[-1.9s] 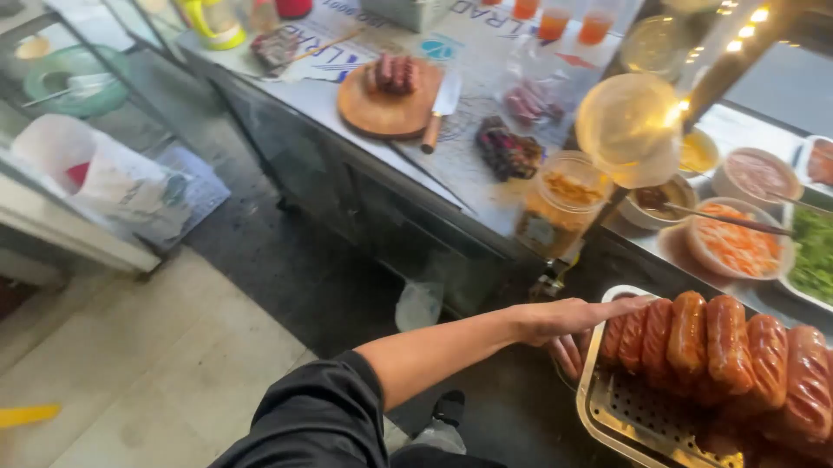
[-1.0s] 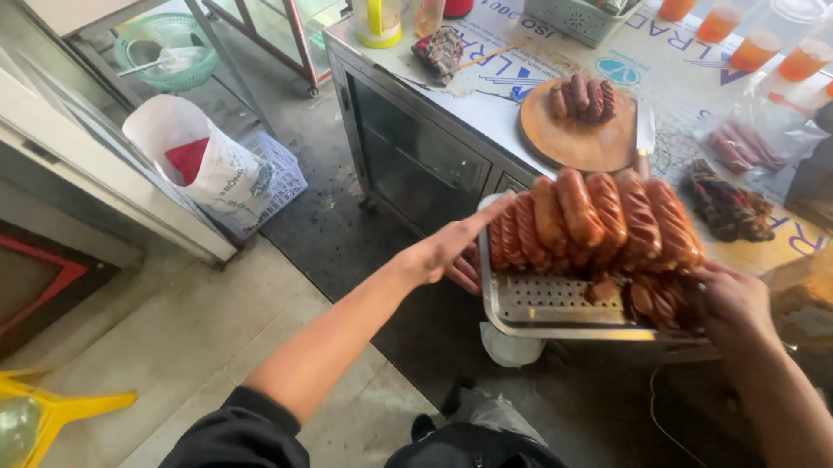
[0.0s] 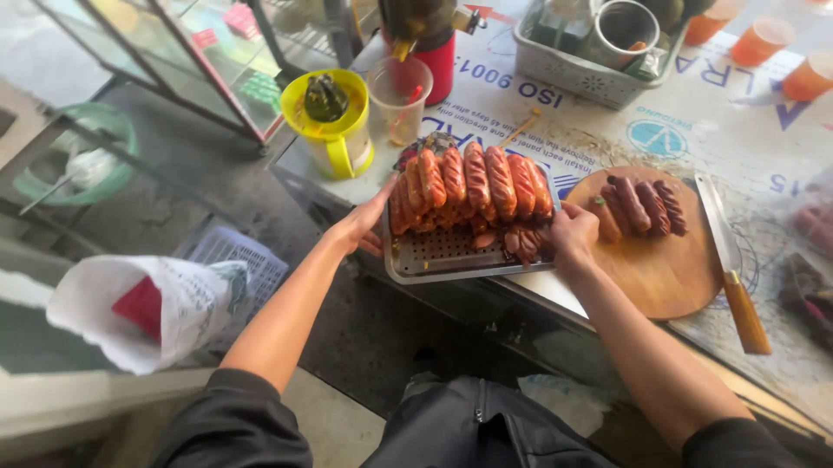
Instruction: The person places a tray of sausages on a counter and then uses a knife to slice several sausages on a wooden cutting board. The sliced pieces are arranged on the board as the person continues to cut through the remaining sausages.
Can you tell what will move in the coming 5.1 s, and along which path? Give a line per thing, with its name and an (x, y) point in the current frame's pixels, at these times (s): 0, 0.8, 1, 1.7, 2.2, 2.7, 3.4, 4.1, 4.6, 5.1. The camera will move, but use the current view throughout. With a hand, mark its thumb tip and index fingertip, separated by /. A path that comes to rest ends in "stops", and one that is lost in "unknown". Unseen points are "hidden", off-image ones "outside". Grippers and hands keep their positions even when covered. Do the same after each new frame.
perforated metal tray of sausages: (474, 214) (466, 191) (463, 187) (476, 171) stops
knife with wooden handle: (729, 260) (729, 260) (729, 260) (719, 248) (700, 247) (698, 260) (716, 264) (724, 269) stops
smooth pinkish-brown sausage: hidden hidden hidden hidden hidden hidden hidden hidden (595, 174) (450, 132)
dark red scored sausage: hidden hidden hidden hidden hidden hidden hidden (627, 235) (460, 132) (468, 121)
orange scored sausage: hidden hidden hidden (618, 212) hidden hidden (583, 202) hidden hidden (609, 214)
dark purplish sausage: hidden hidden hidden hidden hidden (668, 220) (685, 229) stops
left hand: (404, 170)/(385, 203) (384, 157)/(389, 186) (390, 179)/(395, 192) (469, 232)/(458, 252) (673, 249)/(647, 180) (666, 260)/(671, 196) (657, 270)/(661, 205) (649, 266)/(648, 201) (485, 167)/(470, 89) (471, 160)/(476, 78)
right hand: (553, 211)/(549, 201) (548, 174)/(546, 166) (548, 168)/(545, 159) (704, 246)/(721, 233) (712, 293)/(713, 269) (725, 300)/(721, 277) (724, 295)/(738, 276) (668, 251)/(682, 229) (605, 200)/(619, 174) (470, 137)/(482, 117)

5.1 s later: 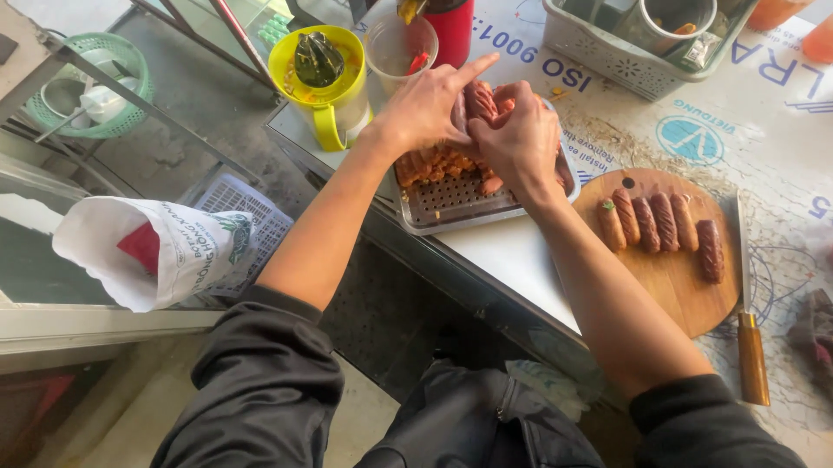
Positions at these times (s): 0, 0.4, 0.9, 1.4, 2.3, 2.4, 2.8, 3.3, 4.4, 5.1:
knife with wooden handle: (746, 296) (746, 296) (748, 288) (697, 274) (657, 284) (658, 285) (656, 282) (649, 277) (653, 272) (639, 262)
light reddish-brown sausage: (685, 221) (685, 221) (695, 224) (646, 193) (619, 258) (616, 258) (624, 255) (628, 253) (625, 251) (623, 247)
left hand: (479, 147)/(495, 52) (508, 144)/(504, 36) (699, 250)/(689, 201) (660, 220)/(638, 156) (622, 255)/(622, 229) (623, 257)/(629, 233) (631, 258)/(641, 238) (623, 261)/(640, 236) (622, 262)/(632, 239) (617, 257)/(630, 236)
right hand: (480, 122)/(497, 100) (612, 175)/(621, 170) (738, 351)/(769, 320) (695, 335)/(707, 297) (655, 330)/(664, 294) (651, 332)/(659, 294) (665, 326)/(660, 298) (667, 322)/(650, 298) (673, 323)/(654, 302) (660, 308)/(642, 291)

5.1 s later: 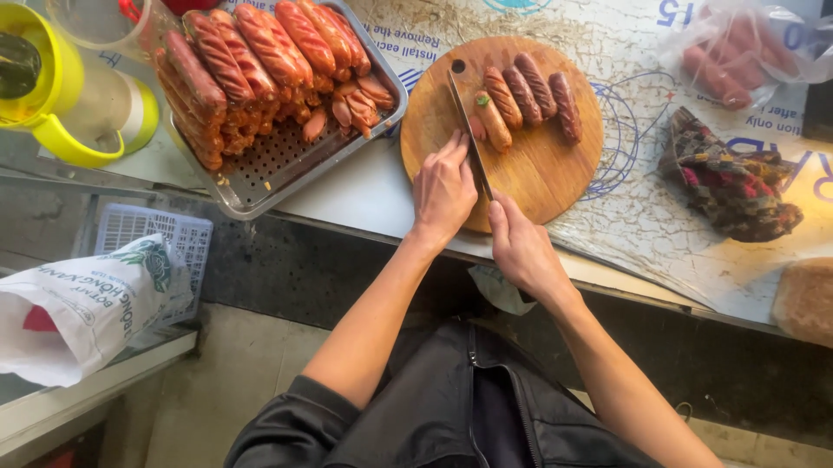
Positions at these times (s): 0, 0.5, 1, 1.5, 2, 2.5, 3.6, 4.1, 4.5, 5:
knife with wooden handle: (476, 162) (483, 165) (490, 186) (487, 163) (477, 148) (479, 161) (475, 163) (481, 167) (480, 163) (490, 171)
right hand: (497, 209)/(488, 192) (504, 217)/(494, 200) (509, 229)/(498, 213) (508, 215)/(498, 201) (498, 198)/(490, 187) (501, 206)/(491, 197) (494, 208)/(484, 200) (498, 216)/(487, 206) (498, 210)/(487, 210) (504, 211)/(494, 208)

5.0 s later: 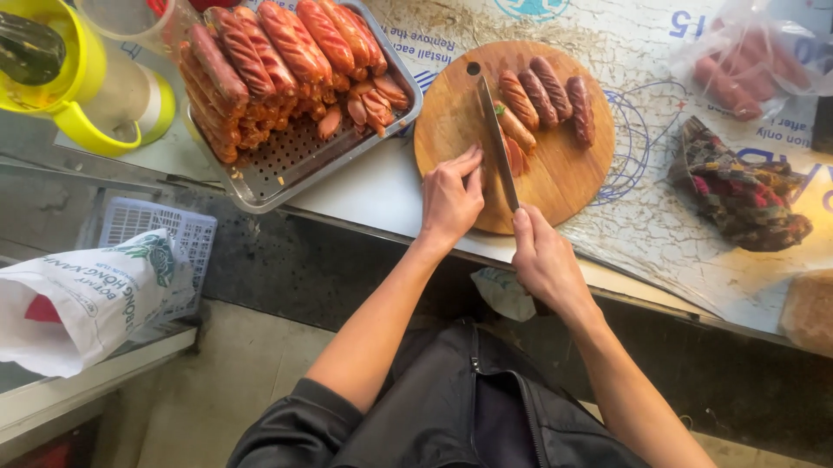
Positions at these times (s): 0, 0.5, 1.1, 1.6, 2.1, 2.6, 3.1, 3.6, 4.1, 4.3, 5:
knife with wooden handle: (504, 169) (495, 173) (491, 159) (496, 173) (496, 180) (483, 161) (489, 167) (491, 183) (500, 164) (486, 167) (487, 182)
right hand: (517, 208)/(506, 206) (510, 212)/(497, 209) (509, 207)/(497, 199) (511, 221)/(499, 208) (511, 226)/(500, 215) (500, 208)/(489, 204) (504, 219)/(491, 207) (506, 228)/(494, 223) (509, 211)/(499, 200) (499, 215)/(487, 202) (499, 222)/(488, 220)

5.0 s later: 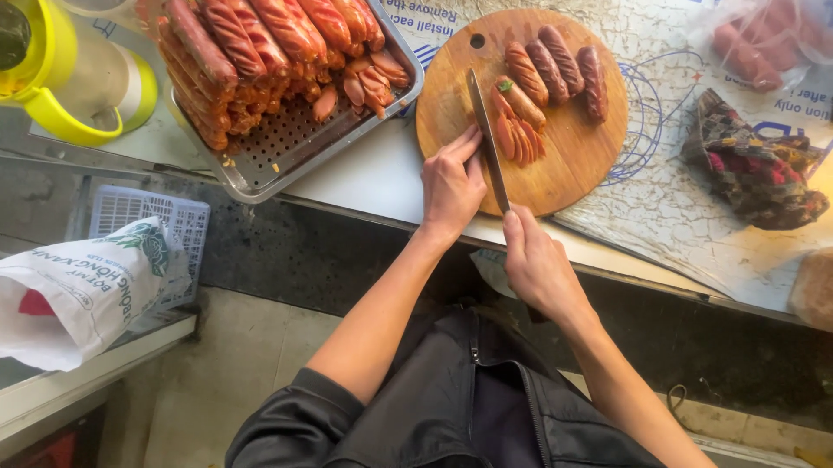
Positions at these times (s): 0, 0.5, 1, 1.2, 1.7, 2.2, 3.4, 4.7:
knife with wooden handle: (495, 166) (498, 154) (494, 161) (490, 151) (495, 141) (495, 194) (518, 170) (515, 177)
tan sausage with green fleck: (521, 103) (521, 103) (521, 103) (521, 103) (521, 103) (523, 89) (489, 153) (491, 144)
left hand: (477, 151)/(486, 127) (480, 151)/(486, 129) (481, 149)/(486, 130) (480, 148)/(486, 128) (478, 153)/(486, 132) (533, 118)/(536, 102) (490, 142)/(489, 119) (492, 143)/(499, 118)
right hand: (508, 209)/(495, 206) (512, 205)/(499, 190) (507, 217)/(493, 202) (502, 206)/(489, 193) (511, 185)/(498, 176) (507, 220)/(494, 201) (534, 213)/(523, 198) (524, 227)/(511, 208)

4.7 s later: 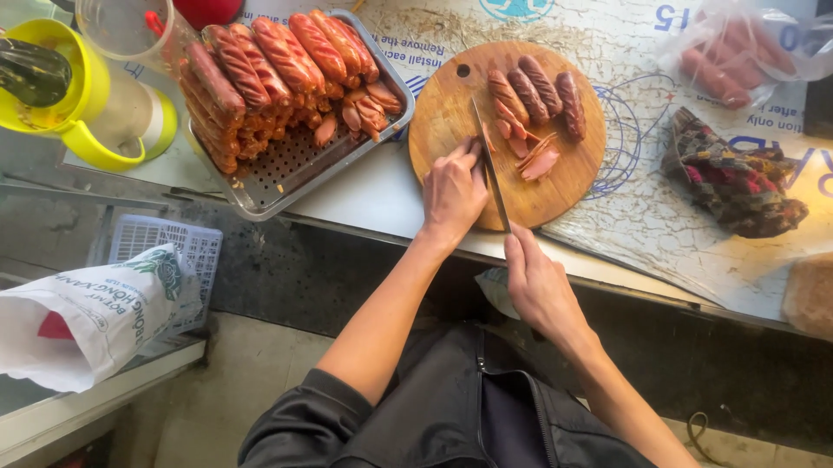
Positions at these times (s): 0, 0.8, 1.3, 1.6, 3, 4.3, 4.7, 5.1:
knife with wooden handle: (498, 191) (495, 186) (493, 183) (504, 168) (486, 162) (487, 170) (491, 183) (494, 167)
right hand: (507, 236)/(497, 221) (511, 232)/(500, 219) (504, 222)/(495, 213) (512, 210)/(502, 198) (503, 209)/(494, 200) (506, 217)/(495, 209) (508, 226)/(498, 225) (507, 206)/(498, 199)

